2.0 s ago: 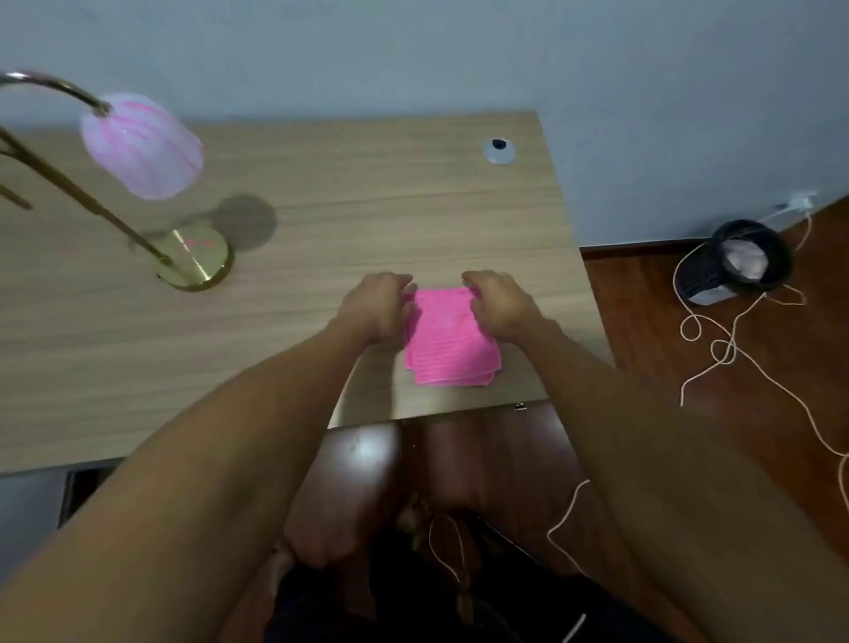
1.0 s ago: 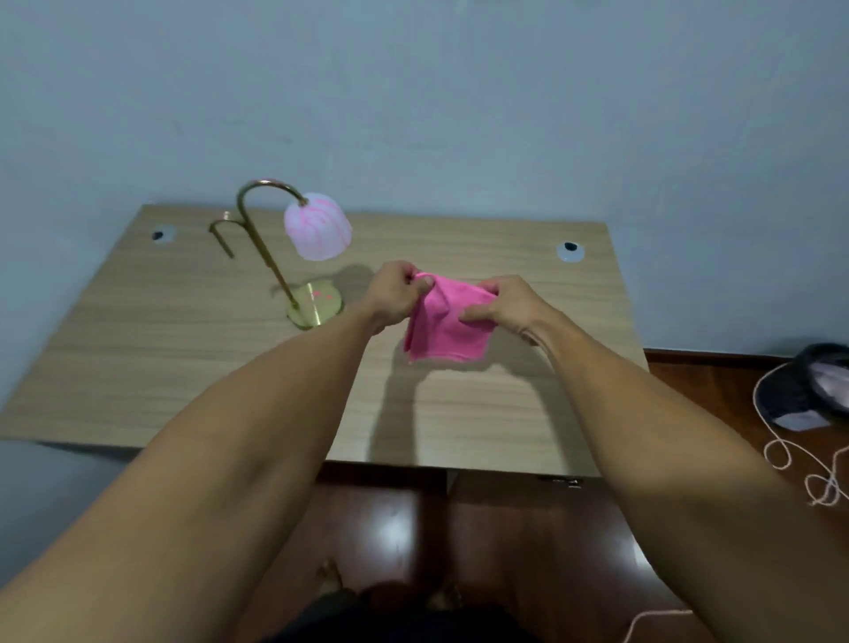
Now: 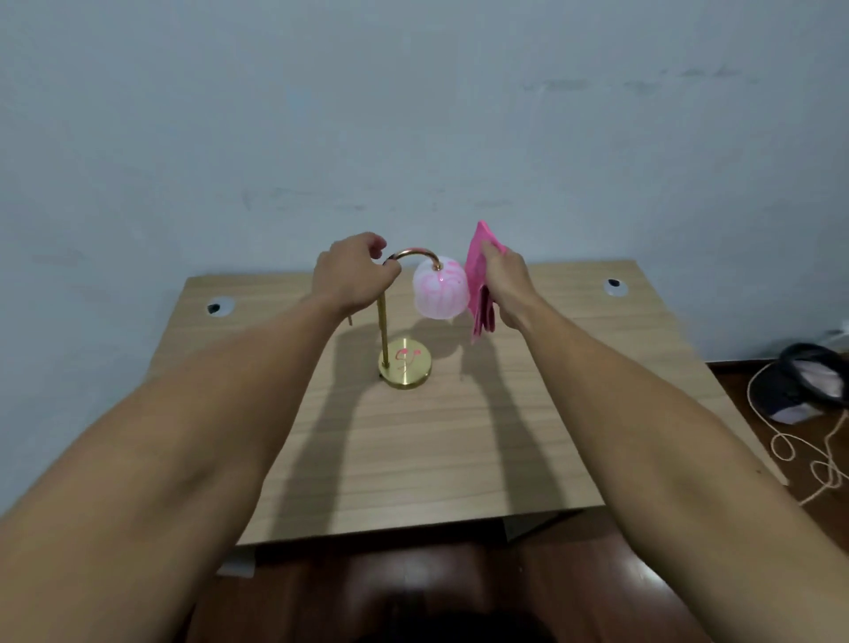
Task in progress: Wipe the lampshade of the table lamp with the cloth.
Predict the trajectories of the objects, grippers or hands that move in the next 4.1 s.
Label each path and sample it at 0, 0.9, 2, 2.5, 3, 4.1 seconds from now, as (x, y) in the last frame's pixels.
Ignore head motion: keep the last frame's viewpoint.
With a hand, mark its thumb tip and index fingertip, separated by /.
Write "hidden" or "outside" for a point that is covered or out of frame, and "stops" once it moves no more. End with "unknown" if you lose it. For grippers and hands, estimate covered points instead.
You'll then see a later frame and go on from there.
pink cloth: (480, 276) (455, 285) (451, 303) (444, 291) (432, 283) (448, 329)
left hand: (393, 263)/(385, 248) (391, 267)/(385, 285) stops
right hand: (484, 243)/(472, 265) (453, 301)/(449, 252) (441, 316)/(465, 276) (433, 315)/(437, 272) (421, 301)/(427, 276) (470, 288)/(467, 271)

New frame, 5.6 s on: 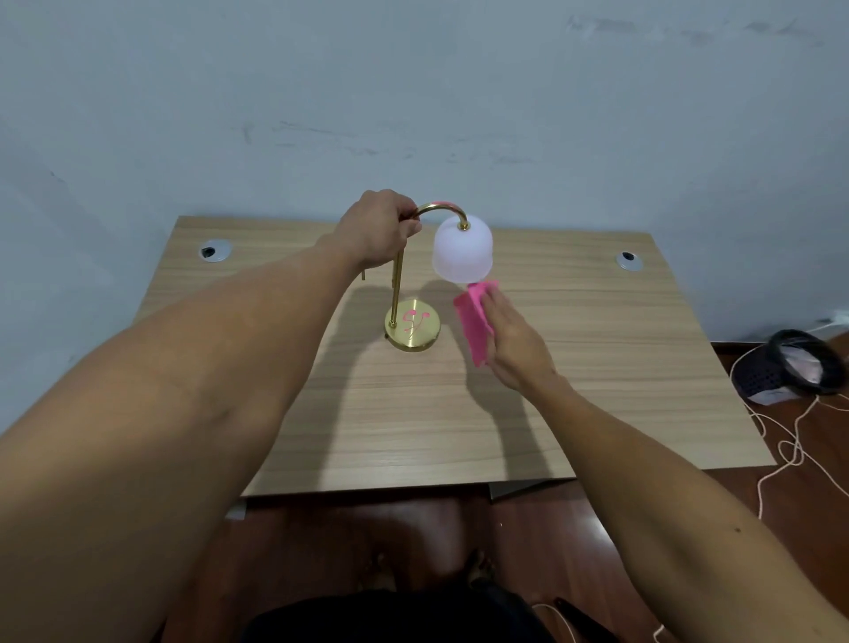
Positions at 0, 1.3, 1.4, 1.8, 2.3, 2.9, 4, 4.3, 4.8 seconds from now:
pink cloth: (475, 320) (478, 255) (475, 273) (481, 259) (477, 270) (478, 259) (477, 250) (475, 264) (489, 291)
right hand: (486, 331)/(480, 292) (454, 267)/(489, 238) (436, 288)/(474, 260) (478, 236)/(491, 212) (476, 218)/(456, 215) (469, 217)/(444, 230) (470, 265)/(478, 227) (443, 290)/(462, 245) (474, 334)/(462, 295)

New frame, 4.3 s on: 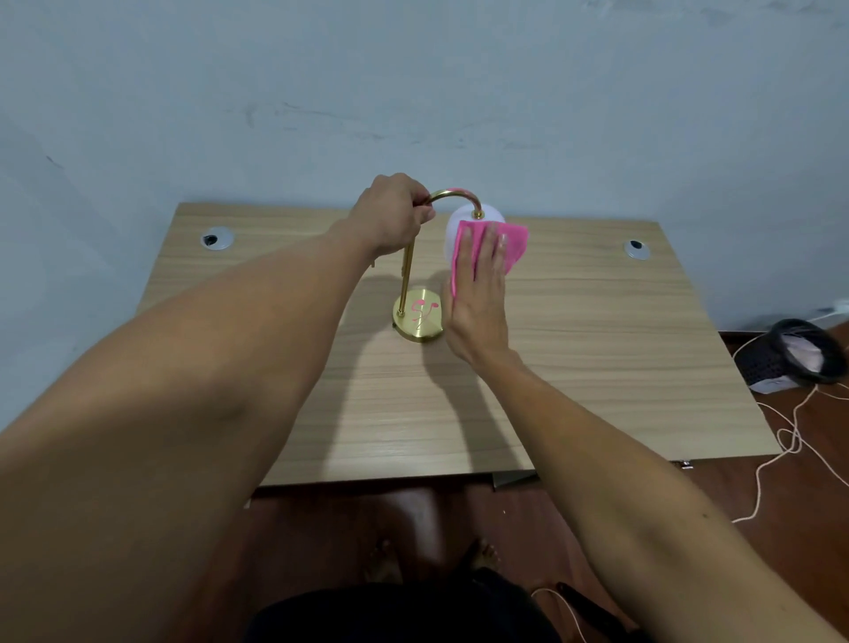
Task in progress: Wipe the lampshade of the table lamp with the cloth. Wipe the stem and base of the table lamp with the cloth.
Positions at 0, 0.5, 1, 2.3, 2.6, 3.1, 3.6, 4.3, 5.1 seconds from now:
pink cloth: (488, 252) (501, 280) (523, 304) (459, 202) (453, 212) (458, 212) (471, 229) (437, 216) (420, 218)
left hand: (428, 209)/(425, 222) (428, 209)/(425, 222) (410, 239)/(376, 178) (379, 258)/(377, 254) (378, 258)/(378, 254) (377, 258)/(378, 254) (377, 260)/(378, 259) (380, 261)/(383, 261) (379, 276)/(382, 265)
right hand: (456, 279)/(475, 232) (485, 324)/(473, 284) (545, 272)/(536, 274) (445, 218)/(459, 175) (426, 241)/(426, 193) (433, 237)/(442, 189) (432, 253)/(458, 202) (432, 204)/(428, 180) (390, 278)/(371, 249)

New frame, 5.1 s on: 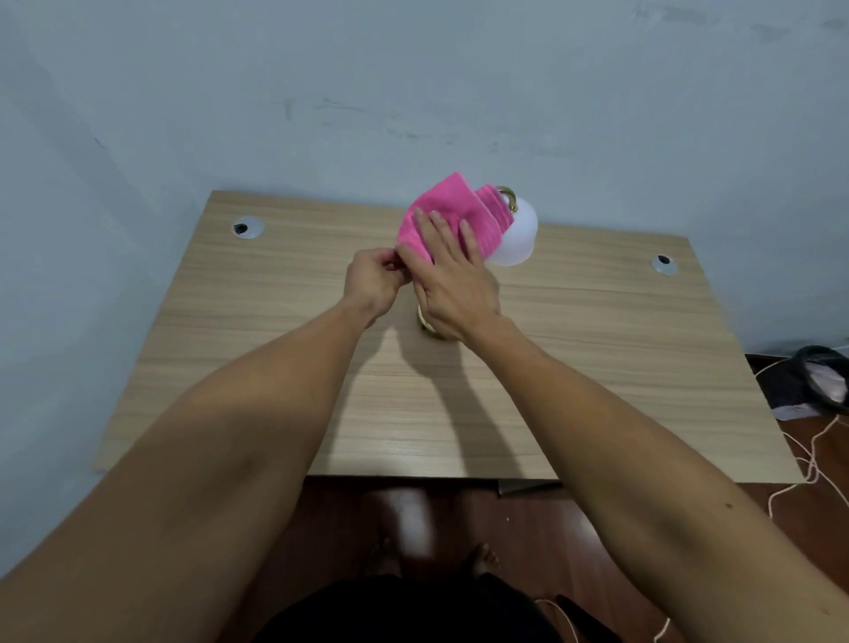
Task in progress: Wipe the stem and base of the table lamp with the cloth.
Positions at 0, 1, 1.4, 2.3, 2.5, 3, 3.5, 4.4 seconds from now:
pink cloth: (456, 220) (457, 228) (457, 225) (451, 298) (479, 323) (496, 332) (484, 319) (472, 304)
left hand: (409, 275)/(412, 264) (412, 275)/(416, 264) (417, 272)/(418, 263) (416, 274)/(409, 267) (430, 267)/(412, 244) (426, 243)/(418, 230) (442, 288)/(425, 278) (444, 282)/(437, 288)
right hand: (421, 278)/(405, 248) (448, 282)/(413, 245) (455, 288)/(416, 253) (471, 276)/(452, 264) (502, 290)/(484, 281) (509, 301)/(492, 294) (512, 285)/(504, 277) (448, 321)/(435, 297)

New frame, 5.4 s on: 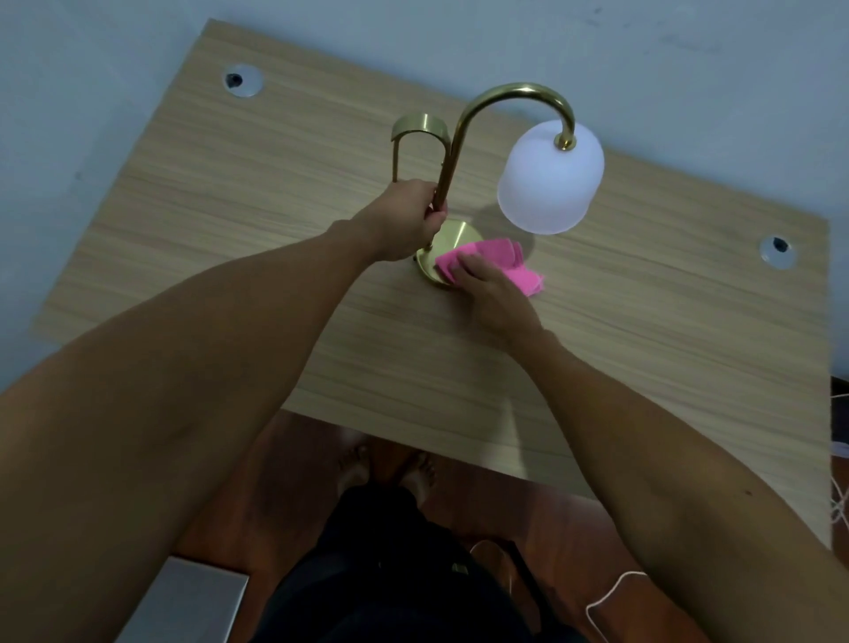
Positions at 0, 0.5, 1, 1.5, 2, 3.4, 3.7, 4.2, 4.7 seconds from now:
pink cloth: (491, 262) (485, 256) (477, 262) (481, 223) (468, 302) (458, 325) (439, 290) (454, 270) (499, 284)
right hand: (478, 287)/(454, 266) (464, 279)/(443, 258) (459, 295)/(437, 266) (462, 253)/(439, 234) (428, 315)/(427, 278) (431, 312)/(439, 296) (476, 275)/(469, 254) (450, 304)/(441, 261) (496, 306)/(482, 273)

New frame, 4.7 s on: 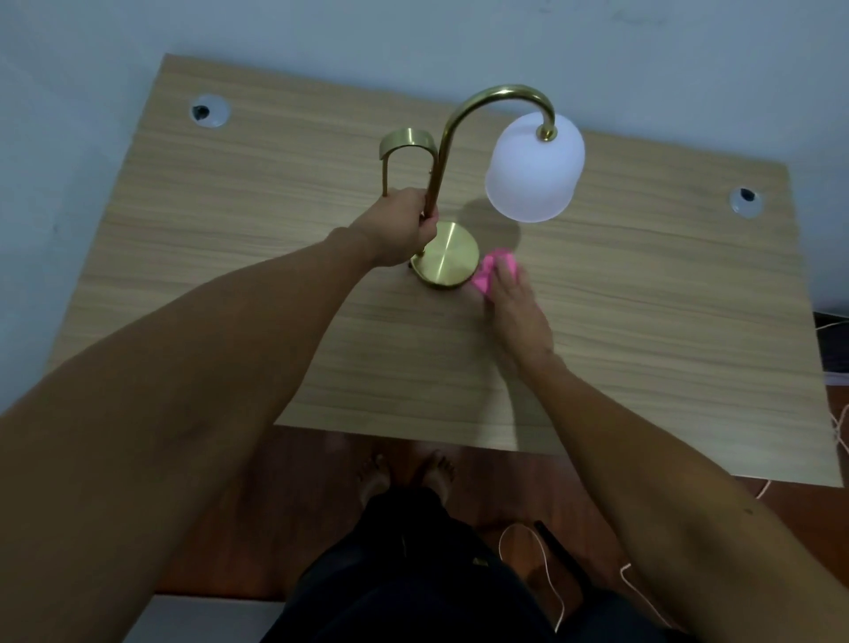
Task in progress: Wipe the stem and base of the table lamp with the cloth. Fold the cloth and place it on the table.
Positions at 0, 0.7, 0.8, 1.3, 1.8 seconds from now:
pink cloth: (495, 272) (495, 325) (503, 331) (554, 314) (682, 331)
left hand: (433, 215)/(431, 224) (456, 278)/(469, 270) (477, 295)/(481, 298) (544, 268)/(538, 275) (661, 281)/(659, 288)
right hand: (496, 294)/(477, 265) (523, 306)/(505, 285) (529, 311)/(507, 289) (594, 325)/(576, 307) (732, 302)/(723, 301)

